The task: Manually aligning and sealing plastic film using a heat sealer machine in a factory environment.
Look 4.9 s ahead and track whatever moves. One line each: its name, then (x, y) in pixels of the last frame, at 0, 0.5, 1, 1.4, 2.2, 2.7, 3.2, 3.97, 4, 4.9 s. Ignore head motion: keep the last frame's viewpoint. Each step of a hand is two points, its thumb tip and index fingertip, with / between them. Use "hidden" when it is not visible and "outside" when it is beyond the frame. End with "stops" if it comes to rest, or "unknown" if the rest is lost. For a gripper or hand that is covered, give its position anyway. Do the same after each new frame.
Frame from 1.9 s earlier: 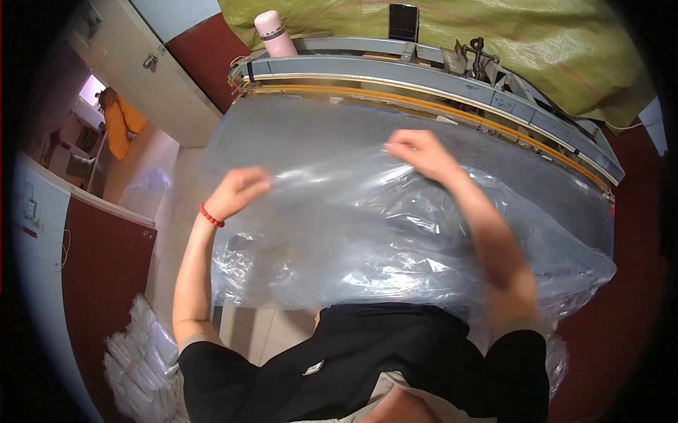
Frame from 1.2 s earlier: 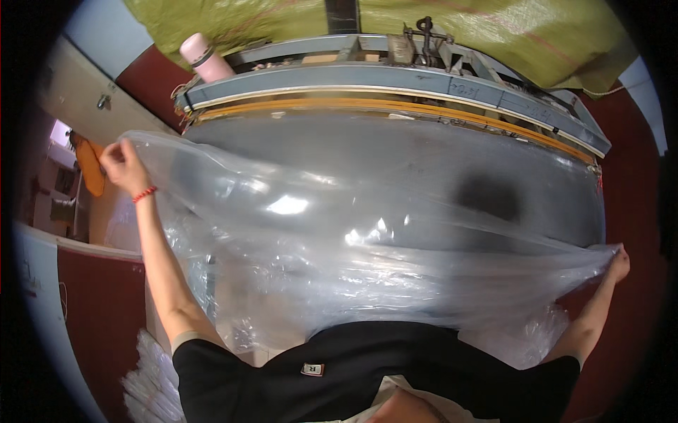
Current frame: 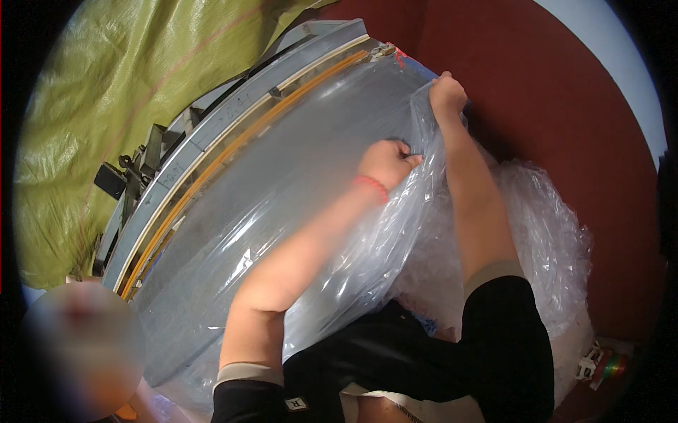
clear plastic film: (355, 249) (327, 255) (286, 256) (304, 263) (271, 270) (250, 250) (247, 254) (230, 300) (228, 303) (238, 298)
left hand: (418, 158)/(413, 157) (233, 301)/(258, 289) (195, 355)/(186, 347) (215, 362)/(212, 363) (161, 293)/(159, 295) (125, 292)/(130, 296) (120, 299)/(126, 295) (149, 281)/(151, 284) (151, 285)/(152, 288) (184, 336)/(175, 334)
right hand: (437, 80)/(445, 82) (440, 77)/(447, 79) (443, 74)/(451, 72) (443, 73)/(451, 73) (469, 47)/(474, 50) (350, 56)/(356, 60) (363, 51)/(366, 50) (306, 87)/(302, 71) (248, 128)/(240, 110) (296, 112)/(294, 110)

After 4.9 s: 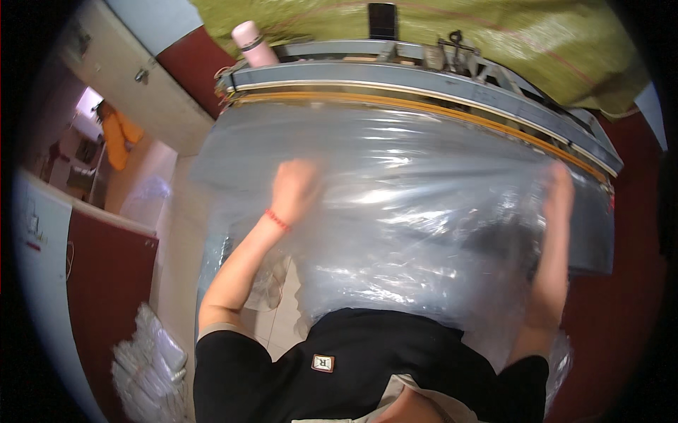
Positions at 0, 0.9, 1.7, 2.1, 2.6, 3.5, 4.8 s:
clear plastic film: (408, 217) (383, 203) (381, 209) (379, 211) (400, 212) (507, 253) (389, 223)
left hand: (319, 185)/(317, 175) (210, 99)/(206, 98) (217, 121)/(219, 113) (223, 159)/(218, 148) (254, 129)/(243, 115) (577, 306)/(572, 309) (296, 150)/(295, 132)
right hand: (559, 166)/(553, 160) (617, 231)/(619, 231) (616, 228)/(618, 229) (616, 225)/(617, 227) (615, 233)/(616, 230) (610, 218)/(605, 219) (614, 227)/(613, 226)

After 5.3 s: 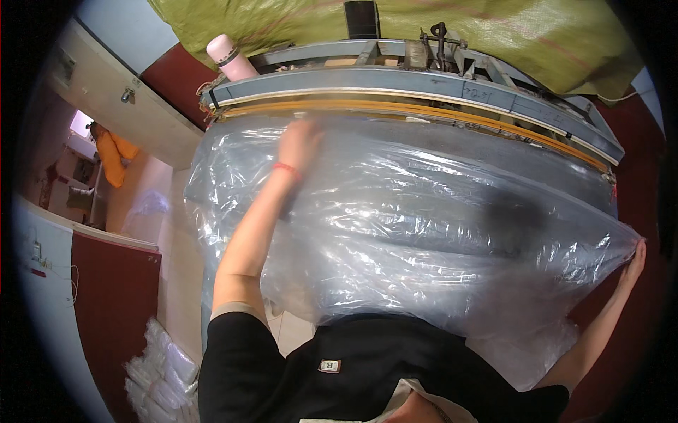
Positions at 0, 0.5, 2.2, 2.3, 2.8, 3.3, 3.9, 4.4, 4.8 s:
clear plastic film: (403, 222) (428, 205) (385, 229) (390, 230) (388, 234) (395, 230) (402, 225) (413, 208) (410, 205)
left hand: (322, 133)/(319, 127) (256, 111)/(258, 116) (269, 157)/(263, 149) (269, 157)/(263, 149) (270, 198)/(260, 178) (301, 177)/(291, 148) (307, 130)/(300, 128) (265, 110)/(266, 113) (264, 106)/(263, 109)
right hand: (641, 242)/(640, 236) (592, 162)/(590, 163) (478, 183)/(479, 179) (449, 177)/(446, 174) (562, 200)/(565, 207) (586, 225)/(587, 230) (591, 229)/(591, 234) (577, 155)/(575, 157) (572, 147)/(574, 153)

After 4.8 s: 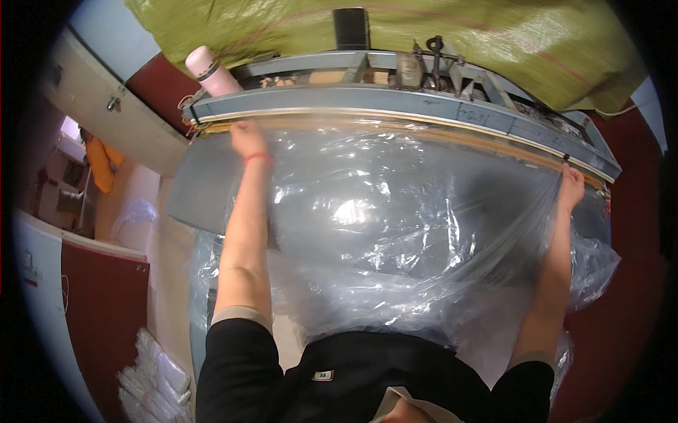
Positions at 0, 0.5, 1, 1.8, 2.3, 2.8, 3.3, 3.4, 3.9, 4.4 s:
clear plastic film: (397, 227) (397, 228) (402, 233) (384, 270) (354, 281) (372, 287) (353, 237) (352, 231) (315, 245) (308, 266)
left hand: (247, 122)/(246, 125) (243, 122)/(239, 127) (228, 124)/(233, 126) (308, 202)/(306, 202) (365, 247)/(372, 236) (225, 247)/(229, 248) (204, 167)/(184, 154) (210, 164)/(191, 154) (168, 168)/(167, 163) (204, 291)/(203, 287)
right hand: (565, 163)/(568, 168) (570, 167)/(570, 170) (586, 165)/(578, 168) (545, 306)/(549, 305) (351, 178)/(348, 166) (616, 198)/(613, 189) (610, 225)/(610, 228) (607, 227)/(609, 230) (614, 212)/(620, 219) (595, 159)/(598, 156)

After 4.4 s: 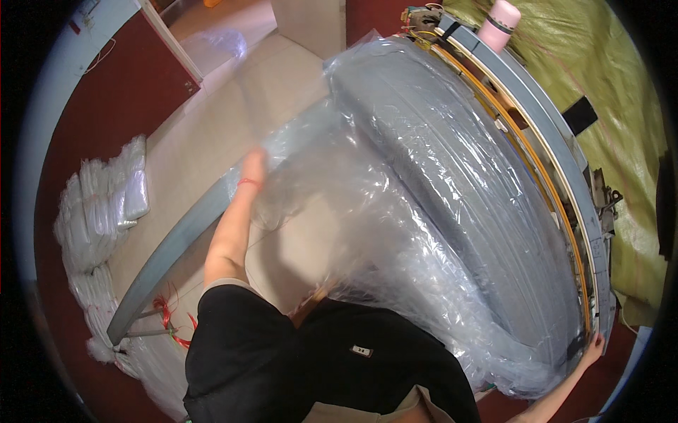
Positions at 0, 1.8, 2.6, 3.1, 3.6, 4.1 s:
clear plastic film: (408, 227) (438, 215) (526, 323) (533, 327) (515, 337) (517, 321)
left hand: (262, 156)/(264, 151) (225, 245)/(235, 223) (579, 291)/(574, 288) (573, 293)/(570, 289) (508, 236)/(505, 239) (428, 158)/(426, 162)
right hand: (597, 334)/(599, 335) (563, 263)/(558, 246) (562, 347)/(570, 338) (587, 317)/(580, 314) (558, 377)/(555, 380) (559, 380)/(557, 382)

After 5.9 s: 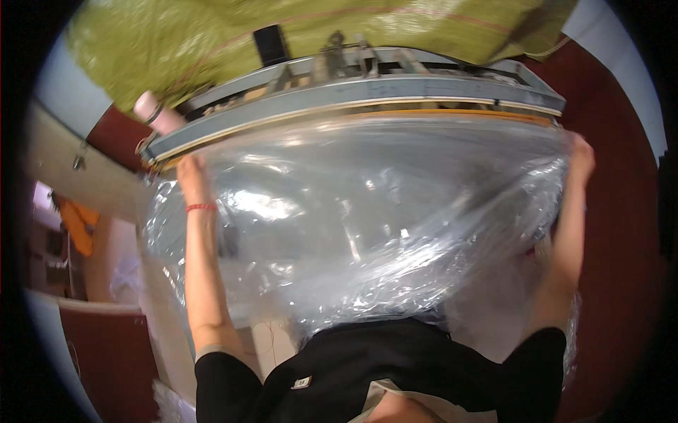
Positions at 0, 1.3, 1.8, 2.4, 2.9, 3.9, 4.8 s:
clear plastic film: (371, 217) (324, 224) (346, 239) (331, 254) (345, 244) (333, 253) (332, 248)
left hand: (193, 155)/(199, 157) (159, 189)/(155, 190) (227, 234)/(210, 213) (212, 206)/(207, 208) (194, 201)/(189, 198) (225, 220)/(222, 211) (214, 201)/(214, 197)
right hand: (574, 137)/(572, 135) (406, 101)/(415, 90) (545, 163)/(549, 167) (562, 172)/(564, 177) stops

